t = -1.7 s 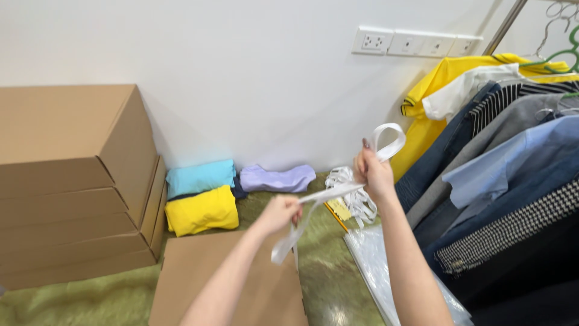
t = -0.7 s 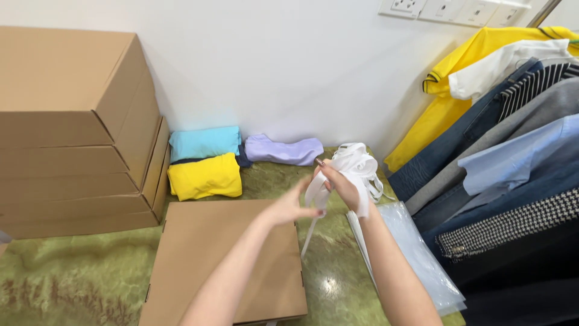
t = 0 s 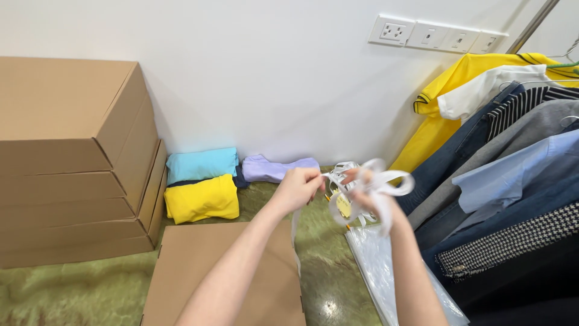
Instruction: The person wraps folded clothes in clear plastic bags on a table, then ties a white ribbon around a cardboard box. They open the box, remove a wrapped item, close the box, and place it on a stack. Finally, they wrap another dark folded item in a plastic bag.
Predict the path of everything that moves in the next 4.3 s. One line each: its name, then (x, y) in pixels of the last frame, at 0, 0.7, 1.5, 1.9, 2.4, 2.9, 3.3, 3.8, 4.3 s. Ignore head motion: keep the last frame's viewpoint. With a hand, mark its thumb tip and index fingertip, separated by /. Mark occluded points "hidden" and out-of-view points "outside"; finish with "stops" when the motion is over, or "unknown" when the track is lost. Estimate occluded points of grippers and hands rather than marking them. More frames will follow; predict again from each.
white ribbon: (373, 186) (337, 193) (322, 221) (317, 239) (365, 240) (382, 182) (349, 168) stops
left hand: (322, 180)/(324, 192) (322, 230)/(319, 207) (306, 229)/(306, 232) (315, 236)/(315, 235) (330, 237)/(330, 232) (320, 226)/(322, 226) (307, 220)/(309, 222) (309, 216)/(312, 218) (285, 221)/(288, 220)
right hand: (348, 192)/(345, 173) (322, 179)/(315, 181) (302, 249)/(301, 209) (296, 253)/(298, 234) (355, 238)/(360, 226) (378, 176)/(378, 179) (352, 170)/(359, 164) (350, 173)/(358, 163) (353, 175)/(358, 169)

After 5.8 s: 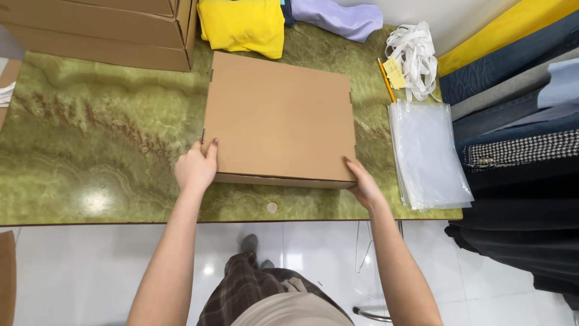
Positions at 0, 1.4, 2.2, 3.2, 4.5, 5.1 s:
brown cardboard box: (280, 120) (260, 69) (244, 108) (256, 137) (243, 150) (241, 157)
left hand: (217, 142)/(203, 145) (262, 75)/(225, 50) (181, 112)/(154, 95) (189, 175)/(180, 169) (162, 187)/(157, 187) (169, 201)/(140, 201)
right hand: (346, 160)/(347, 154) (258, 175)/(280, 101) (316, 133)/(325, 134) (314, 177)/(323, 173) (304, 195)/(319, 192) (296, 211)/(315, 205)

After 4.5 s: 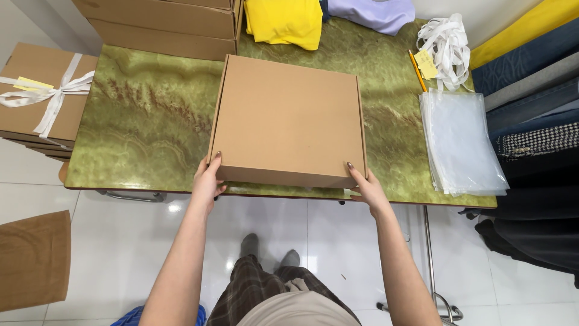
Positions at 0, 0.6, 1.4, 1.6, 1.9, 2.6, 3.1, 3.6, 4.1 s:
brown cardboard box: (289, 122) (290, 127) (296, 91) (294, 75) (296, 67) (289, 77) (256, 82) (207, 82) (202, 84)
dark garment in clear plastic bag: hidden hidden (289, 109) (289, 109) (289, 109) (289, 109) (289, 109) (289, 109) (210, 124)
left hand: (221, 152)/(213, 155) (231, 160)/(202, 164) (233, 107)/(189, 64) (253, 143)/(243, 127) (252, 155)/(241, 142) (243, 169)/(230, 168) (205, 179)/(194, 175) (144, 180)/(139, 169) (150, 132)/(128, 131)
right hand: (347, 161)/(357, 164) (340, 174)/(354, 175) (411, 54)/(449, 15) (422, 0)/outside outside outside outside/(362, 5) outside (277, 55)/(294, 14)

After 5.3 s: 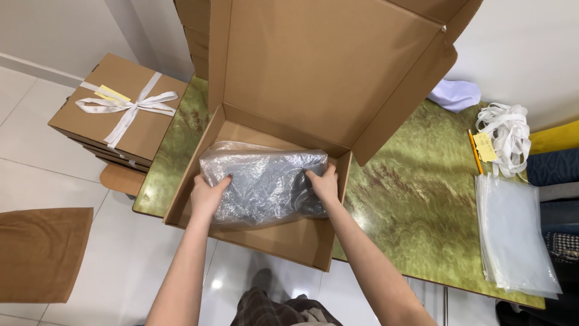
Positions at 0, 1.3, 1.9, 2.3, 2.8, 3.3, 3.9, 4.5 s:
brown cardboard box: (288, 134) (288, 134) (288, 134) (288, 134) (288, 134) (288, 134) (293, 133) (309, 113)
dark garment in clear plastic bag: (264, 186) (398, 232) (442, 183) (435, 147) (439, 146) stops
left hand: (233, 178)/(207, 177) (379, 216)/(373, 209) (441, 177)/(414, 173) (433, 155)/(413, 153) (432, 160)/(406, 147) (366, 140)/(370, 128) (237, 39)/(225, 46) (240, 63)/(242, 62)
right hand: (306, 173)/(327, 164) (466, 238)/(463, 235) (483, 167)/(484, 165) (467, 125)/(475, 114) (454, 138)/(456, 130) (438, 124)/(457, 87) (401, 104)/(393, 114) (405, 110)/(399, 105)

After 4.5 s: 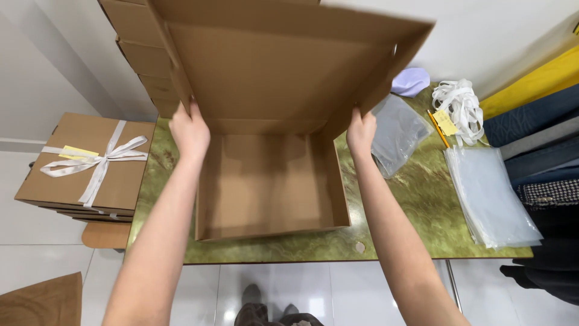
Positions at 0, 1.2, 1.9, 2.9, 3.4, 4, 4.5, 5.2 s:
brown cardboard box: (271, 131) (274, 181) (276, 183) (312, 179) (311, 160) (315, 163) (313, 161) (290, 178)
left hand: (191, 101)/(193, 99) (195, 289)/(201, 247) (237, 213)/(221, 193) (196, 198)/(198, 166) (213, 173)/(211, 162) (218, 180)/(202, 145) (215, 170)/(228, 151) (229, 243)/(198, 214)
right hand: (359, 109)/(353, 105) (359, 268)/(360, 224) (314, 205)/(330, 183) (413, 179)/(408, 162) (425, 149)/(416, 162) (430, 155)/(428, 147) (434, 154)/(409, 141) (367, 236)/(391, 203)

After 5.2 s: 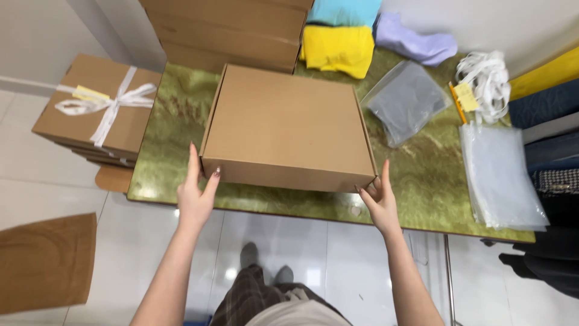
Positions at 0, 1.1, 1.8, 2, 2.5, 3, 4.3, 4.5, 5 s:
brown cardboard box: (289, 127) (288, 132) (307, 145) (327, 138) (395, 43) outside outside stops
left hand: (219, 173)/(191, 142) (240, 173)/(224, 141) (255, 202)/(238, 154) (276, 201)/(255, 147) (338, 162)/(308, 46) outside outside (272, 77)/(270, 56) (358, 125)/(352, 129)
right hand: (359, 189)/(389, 159) (327, 177)/(351, 149) (364, 208)/(384, 172) (396, 210)/(419, 172) (542, 181)/outside outside outside (345, 96)/(363, 90) (392, 131)/(415, 118)

